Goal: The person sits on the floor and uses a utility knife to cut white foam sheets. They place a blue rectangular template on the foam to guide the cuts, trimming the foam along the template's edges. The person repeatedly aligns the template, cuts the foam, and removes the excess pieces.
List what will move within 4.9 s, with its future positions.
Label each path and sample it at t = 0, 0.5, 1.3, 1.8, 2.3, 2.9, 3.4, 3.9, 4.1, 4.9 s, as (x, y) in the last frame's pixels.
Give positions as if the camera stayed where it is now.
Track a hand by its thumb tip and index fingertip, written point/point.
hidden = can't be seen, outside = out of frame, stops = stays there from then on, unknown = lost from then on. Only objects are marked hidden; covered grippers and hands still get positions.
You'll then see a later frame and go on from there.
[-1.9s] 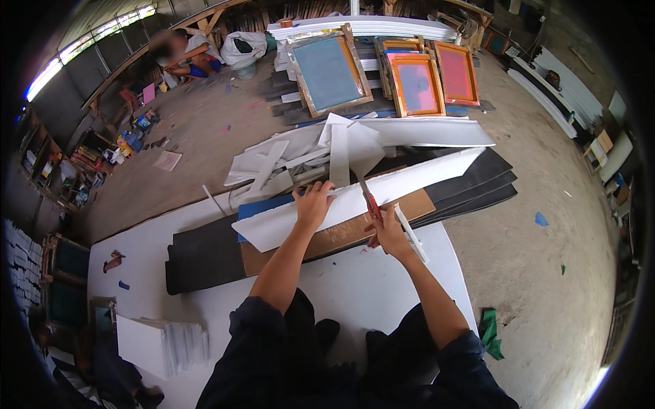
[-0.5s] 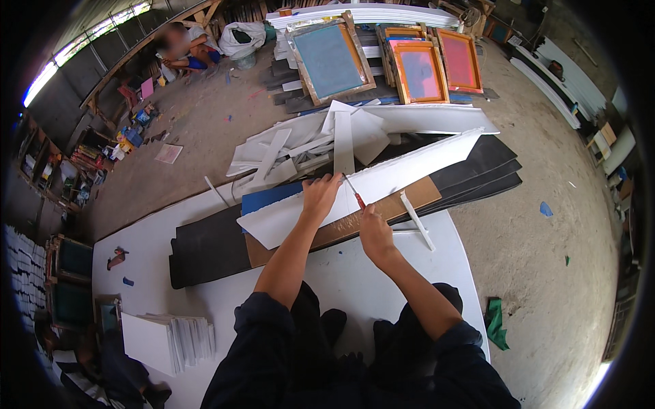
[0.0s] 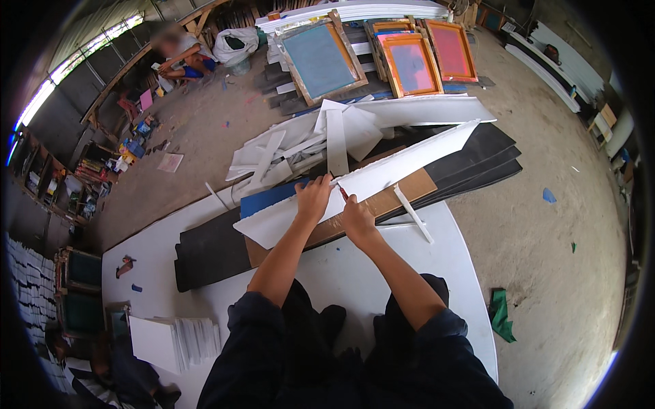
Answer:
red utility knife: (344, 194) (343, 197) (342, 202) (347, 214) (348, 217) (369, 234) (382, 162) (328, 176) (344, 196) (336, 213)
long white foam sheet: (363, 184) (364, 185) (362, 192) (359, 198) (360, 199) (389, 171) (390, 155) stops
rectangular white foam piece: hidden hidden hidden hidden hidden (288, 215) (285, 186) (286, 215) (298, 234) (303, 249)
left hand: (331, 187)/(327, 180) (332, 189)/(328, 183) (341, 187)/(334, 182) (338, 186)/(332, 180) (338, 190)/(334, 185) (333, 182)/(328, 171) (293, 170)/(289, 157) (254, 187)/(239, 168) (239, 221)/(223, 212) (255, 214)/(247, 221)
right hand: (348, 209)/(353, 208) (347, 215)/(353, 210) (351, 221)/(355, 217) (356, 231)/(359, 229) (356, 234)/(358, 230) (379, 242)/(384, 243) (377, 169)/(384, 171) (322, 186)/(331, 179) (333, 206)/(341, 200) (341, 225)/(351, 215)

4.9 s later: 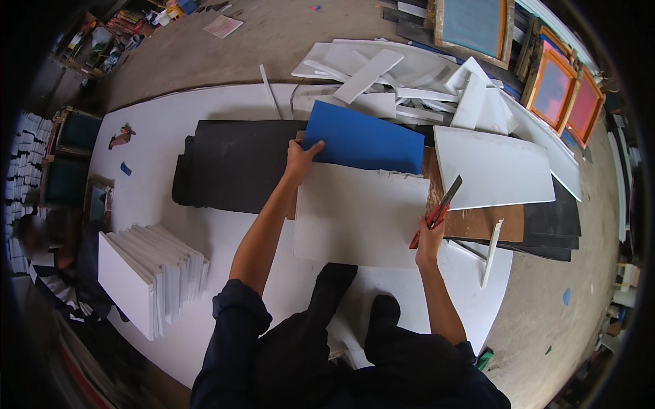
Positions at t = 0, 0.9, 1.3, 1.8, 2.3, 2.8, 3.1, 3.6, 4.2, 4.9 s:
red utility knife: (437, 214) (469, 190) stops
blue rectangular template: (363, 139) (345, 187) (348, 192) (351, 203) (350, 201) (352, 205) (351, 207) (387, 193) (400, 198) (357, 185)
rectangular white foam piece: (360, 216) (350, 159) (350, 159) (350, 159) (350, 159) (350, 159) (350, 161) (385, 131) (408, 156) (360, 231)
left hand: (321, 141)/(301, 141) (289, 202)/(279, 188) (285, 206)/(283, 191) (292, 220)/(289, 204) (286, 215)/(285, 200) (290, 220)/(287, 205) (298, 216)/(284, 209) (359, 171)/(356, 133) (384, 176)/(361, 122) (305, 193)/(288, 171)
right hand: (420, 216)/(435, 208) (423, 191)/(439, 175) (416, 203)/(427, 186) (419, 213)/(428, 197) (416, 211)/(425, 195) (418, 214)/(425, 199) (417, 216)/(427, 197) (422, 172)/(437, 120) (421, 171)/(423, 142) (409, 189)/(418, 182)

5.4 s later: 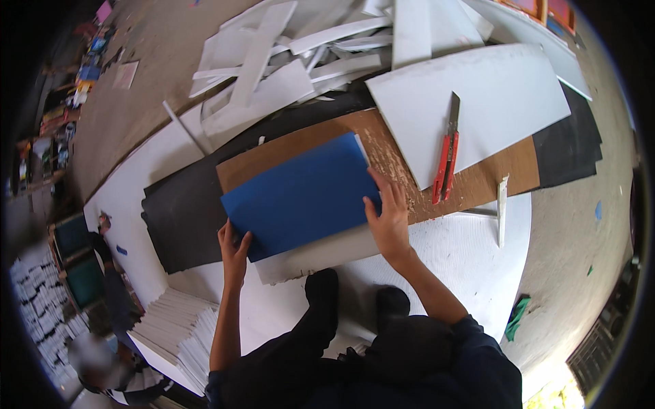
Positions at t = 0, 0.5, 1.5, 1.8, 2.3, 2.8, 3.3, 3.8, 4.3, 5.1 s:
red utility knife: (447, 155) (447, 155) (447, 155) (447, 155) (451, 135) (425, 183) (376, 153) (362, 142) (387, 193) (405, 188)
blue rectangular template: (302, 196) (317, 190) (317, 188) (316, 184) (312, 206) stops
left hand: (249, 232)/(232, 215) (247, 233)/(231, 215) (246, 231)/(228, 219) (246, 228)/(227, 217) (313, 210)/(293, 176) (351, 200)/(337, 154) (358, 197)/(337, 148) (358, 203)/(341, 150) (357, 209)/(353, 169) (377, 150)/(373, 136)
right hand: (372, 199)/(374, 170) (371, 204)/(373, 177) (377, 198)/(389, 175) (377, 190)/(387, 168) (434, 160)/(460, 132) (424, 173)/(410, 172) (379, 170)/(383, 156) (367, 157)/(371, 157) (388, 203)/(394, 196) (400, 193)/(392, 194)

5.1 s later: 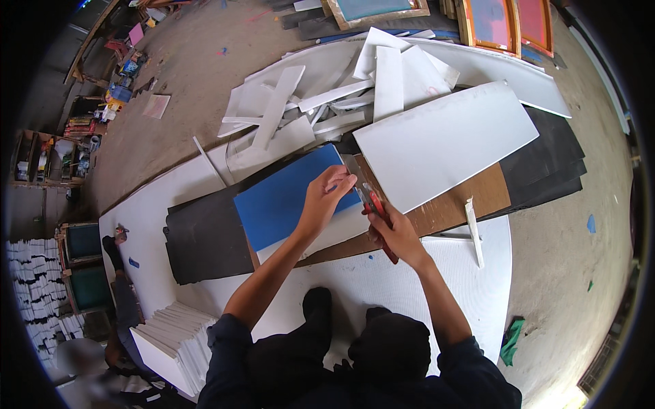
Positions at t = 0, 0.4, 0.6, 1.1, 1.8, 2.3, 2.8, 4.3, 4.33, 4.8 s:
red utility knife: (374, 207) (371, 210) (367, 206) (367, 210) (374, 198) (358, 171) (343, 171) (384, 210) (384, 209) (384, 196)
blue rectangular template: (293, 197) (293, 197) (293, 197) (293, 197) (293, 197) (293, 197) (293, 197) (253, 199) (250, 200) (248, 202)
rectangular white foam piece: (333, 231) (333, 231) (333, 231) (333, 231) (333, 231) (333, 231) (333, 231) (333, 231) (333, 231) (288, 226)
left hand: (354, 181)/(353, 173) (358, 196)/(358, 199) (351, 191)/(353, 195) (351, 189)/(353, 195) (335, 171)/(325, 160) (336, 181)/(321, 160) (328, 178)/(316, 162) (306, 206)/(307, 192) (301, 205)/(301, 190) (350, 196)/(333, 169)
right hand: (373, 213)/(369, 216) (370, 211)/(368, 199) (368, 215)/(369, 183) (367, 224)/(370, 194) (374, 215)/(376, 196) (359, 184)/(367, 182) (348, 188)/(354, 182) (373, 228)/(390, 212) (373, 227)/(390, 212) (383, 209)/(387, 200)

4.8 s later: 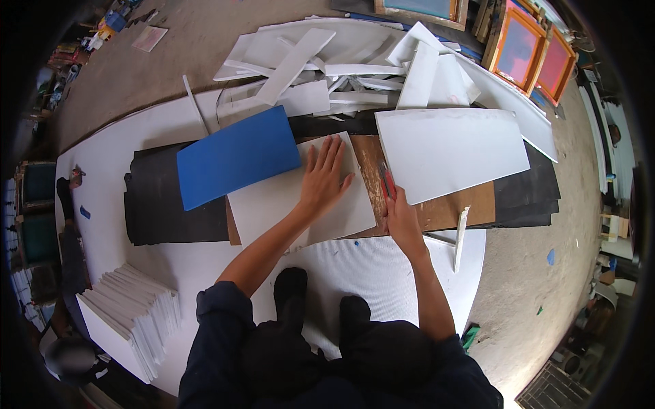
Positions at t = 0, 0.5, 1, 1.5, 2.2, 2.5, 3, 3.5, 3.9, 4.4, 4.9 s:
red utility knife: (389, 184) (376, 165) (358, 150) (352, 140) (361, 139) (384, 156) (396, 157) (364, 157) (355, 148) (367, 183) (380, 169)
right hand: (387, 197)/(390, 188) (377, 182)/(381, 167) (366, 167)/(368, 143) (357, 162)/(361, 141) (366, 144)/(373, 145) (386, 166)/(387, 158) (402, 177)/(402, 162) (375, 178)/(376, 151) (365, 168)/(365, 146) (382, 205)/(378, 180) (391, 197)/(389, 166)

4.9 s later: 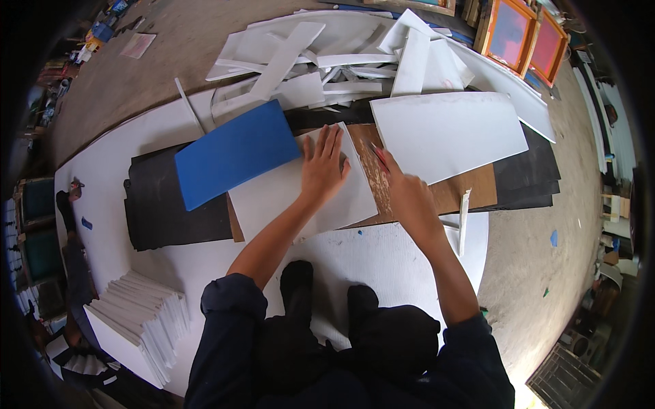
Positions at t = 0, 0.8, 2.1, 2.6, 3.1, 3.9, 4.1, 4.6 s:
red utility knife: (380, 156) (360, 138) (382, 206) (397, 232) (447, 196) (593, 241) (513, 242) (409, 229)
rectangular white foam piece: (300, 187) (300, 187) (300, 187) (300, 187) (312, 179) (427, 362) (383, 322) (344, 215)
right hand: (393, 184)/(389, 153) (369, 161)/(373, 131) (394, 231)/(392, 199) (409, 251)/(406, 221) (447, 212)/(442, 202) (552, 293)/(544, 266) (489, 284)/(507, 249) (424, 276)/(441, 254)

